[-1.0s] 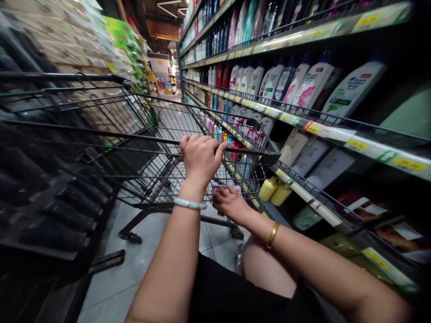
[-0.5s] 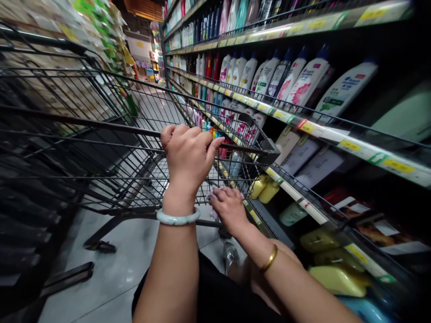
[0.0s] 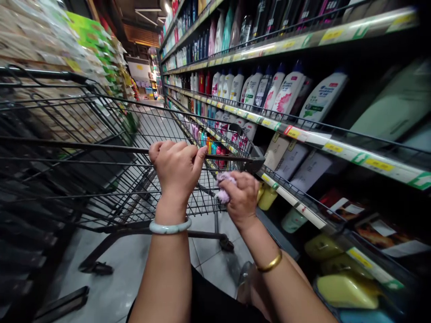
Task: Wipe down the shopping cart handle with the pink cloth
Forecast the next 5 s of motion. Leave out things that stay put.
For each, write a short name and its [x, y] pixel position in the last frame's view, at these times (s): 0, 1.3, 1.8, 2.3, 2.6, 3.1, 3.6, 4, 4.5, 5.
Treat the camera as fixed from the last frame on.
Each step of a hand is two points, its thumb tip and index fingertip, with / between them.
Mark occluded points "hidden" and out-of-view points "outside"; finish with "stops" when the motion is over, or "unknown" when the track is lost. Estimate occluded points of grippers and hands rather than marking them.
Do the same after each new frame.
black wire shopping cart: [135, 161] [188, 167] [189, 163] [198, 153] [193, 148] [188, 144] [188, 146] [180, 146] [176, 158] [186, 159]
pink cloth: [226, 187] hidden [240, 193] [232, 193] [225, 177] [215, 184] [210, 186] [227, 170] [225, 175] [241, 170]
left hand: [208, 147]/[198, 163] [240, 157]/[226, 162] [210, 143]/[198, 163] [247, 156]/[237, 156] [230, 152]/[218, 157] [219, 156]/[204, 162] [220, 160]/[203, 163] [214, 166]/[200, 166] [198, 178]/[186, 176] [199, 196]/[189, 191]

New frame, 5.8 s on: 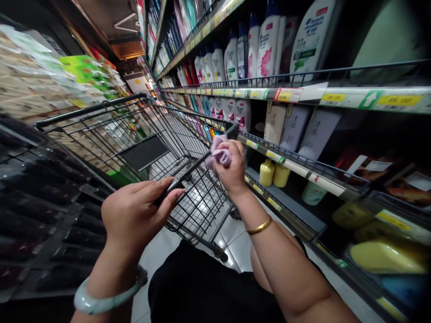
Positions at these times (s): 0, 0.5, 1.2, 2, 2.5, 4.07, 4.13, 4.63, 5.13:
black wire shopping cart: [162, 166] [174, 160] [170, 153] [161, 153] [161, 151] [170, 152] [171, 152] [171, 148] [163, 151]
pink cloth: [220, 153] [222, 159] [199, 181] [217, 170] [220, 170] hidden [185, 212] [204, 189] [213, 174]
left hand: [178, 187]/[173, 182] [177, 172]/[176, 174] [178, 156]/[174, 176] [168, 158]/[169, 172] [165, 156]/[168, 171] [178, 162]/[177, 162] [181, 162]/[180, 163] [182, 165]/[173, 158] [173, 164]/[166, 157]
right hand: [218, 158]/[220, 153] [217, 163]/[218, 157] [199, 180]/[197, 175] [213, 172]/[213, 169] [217, 176]/[215, 171] unknown

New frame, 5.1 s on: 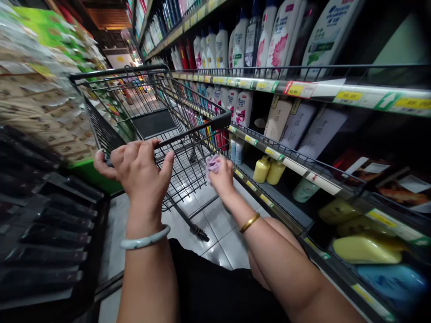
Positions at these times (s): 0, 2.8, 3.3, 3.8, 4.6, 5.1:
black wire shopping cart: [162, 135] [140, 151] [134, 151] [138, 146] [134, 146] [135, 149]
pink cloth: [213, 167] [213, 167] [204, 159] [198, 159] [201, 155] [200, 159]
left hand: [173, 151]/[164, 143] [159, 144]/[168, 139] [156, 150]/[161, 166] [131, 160]/[145, 166] [138, 161]/[143, 177] [139, 160]/[145, 177]
right hand: [212, 172]/[213, 163] [214, 165]/[214, 156] [197, 160]/[197, 151] [193, 166]/[194, 155] [193, 163]/[194, 150] [195, 164]/[193, 150]

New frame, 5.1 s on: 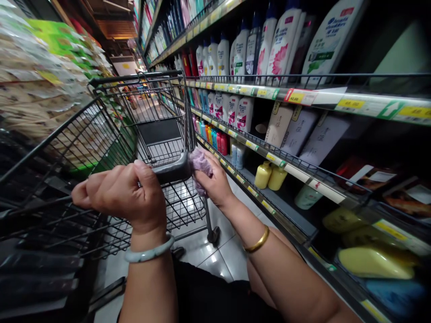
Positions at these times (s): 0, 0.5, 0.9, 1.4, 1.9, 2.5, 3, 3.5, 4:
black wire shopping cart: [135, 157] [122, 161] [116, 160] [113, 159] [112, 162] [107, 162] [105, 162] [112, 157] [120, 159]
pink cloth: [200, 166] [210, 172] [211, 178] [211, 184] [210, 194] [207, 204] [200, 204] [193, 190] [185, 197]
left hand: [138, 168]/[144, 185] [149, 161]/[156, 179] [153, 155]/[162, 167] [162, 156]/[168, 156] [157, 155]/[164, 156] [147, 155]/[156, 158] [140, 155]/[148, 164] [160, 151]/[156, 163] [134, 166]/[137, 188]
right hand: [196, 171]/[193, 157] [204, 179]/[201, 169] [202, 176]/[205, 172] [200, 177]/[204, 176] [206, 188]/[204, 185] [205, 202]/[203, 198] [200, 203]/[199, 198] [192, 188]/[188, 182] [185, 196]/[180, 190]

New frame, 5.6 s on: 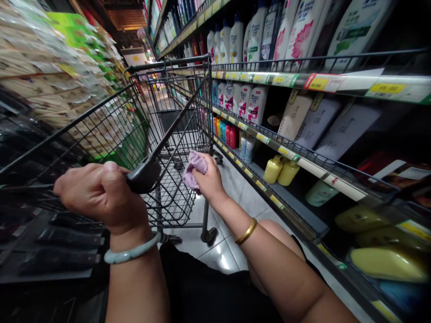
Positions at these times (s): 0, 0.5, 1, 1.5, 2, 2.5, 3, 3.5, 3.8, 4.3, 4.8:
black wire shopping cart: [145, 148] [143, 144] [144, 141] [137, 144] [112, 144] [81, 154] [93, 156] [106, 150] [109, 151] [109, 153] [117, 150]
pink cloth: [195, 170] [187, 176] [184, 168] [169, 173] [178, 173] [179, 173] [180, 172] [171, 169] [171, 158] [187, 172] [181, 168]
left hand: [112, 169]/[135, 182] [114, 169]/[126, 185] [130, 153]/[139, 151] [140, 153]/[142, 160] [128, 152]/[137, 170] [119, 155]/[130, 170] [113, 154]/[124, 171] [119, 154]/[129, 174] [118, 157]/[130, 176] [108, 166]/[118, 184] [87, 168]/[98, 198]
right hand: [194, 170]/[193, 158] [187, 178]/[184, 166] [183, 174]/[181, 160] [156, 196]/[160, 165] [168, 182]/[180, 158] unknown

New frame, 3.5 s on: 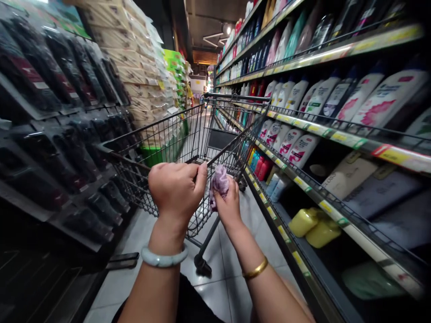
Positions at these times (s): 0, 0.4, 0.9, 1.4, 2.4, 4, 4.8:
black wire shopping cart: [195, 157] [199, 159] [199, 161] [205, 161] [202, 159] [204, 157] hidden
pink cloth: [219, 184] [228, 176] [227, 191] [226, 186] [220, 180] [211, 199] [199, 190]
left hand: [205, 164]/[199, 179] [206, 167]/[201, 182] [197, 171]/[193, 187] [187, 169]/[178, 193] [180, 173]/[179, 184] [169, 162]/[162, 181] unknown
right hand: [216, 188]/[225, 176] [222, 180]/[236, 169] [225, 183]/[232, 179] [225, 182]/[233, 171] [217, 187]/[226, 176] [210, 198]/[215, 189] [200, 202]/[201, 185]

